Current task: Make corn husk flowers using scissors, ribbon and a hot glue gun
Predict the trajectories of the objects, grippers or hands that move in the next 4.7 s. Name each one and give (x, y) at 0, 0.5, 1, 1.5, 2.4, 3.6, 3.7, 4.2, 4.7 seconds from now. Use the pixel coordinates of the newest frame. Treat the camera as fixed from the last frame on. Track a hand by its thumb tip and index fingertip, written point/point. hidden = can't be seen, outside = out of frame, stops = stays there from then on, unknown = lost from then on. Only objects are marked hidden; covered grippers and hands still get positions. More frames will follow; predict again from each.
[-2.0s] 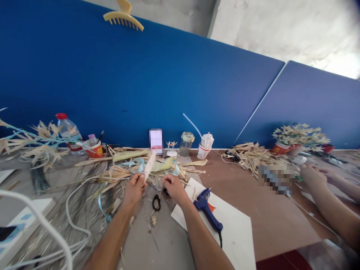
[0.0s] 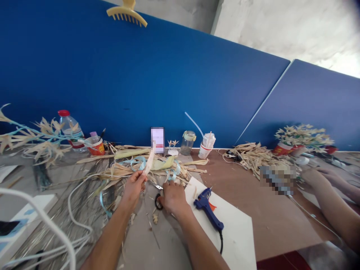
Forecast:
pale corn husk strip: (149, 162) (149, 161) (149, 160) (149, 161) (152, 161) (160, 165) (160, 165) (157, 166) (154, 166)
black-handled scissors: (160, 196) (161, 188) (170, 180) (175, 171) (169, 176) (163, 186) stops
left hand: (148, 172)/(147, 175) (148, 172)/(146, 176) (147, 171)/(145, 175) (148, 171)/(146, 176) (148, 172)/(147, 175) (151, 174)/(147, 181) (151, 174)/(148, 180) (153, 177)/(153, 174) (154, 178)/(154, 179)
right hand: (159, 197)/(165, 189) (167, 193)/(167, 190) (170, 182)/(170, 180) (179, 172)/(171, 169) (165, 181)/(162, 174) (159, 191)/(156, 185) (159, 191)/(156, 185) (161, 188)/(159, 190) (161, 188)/(162, 192)

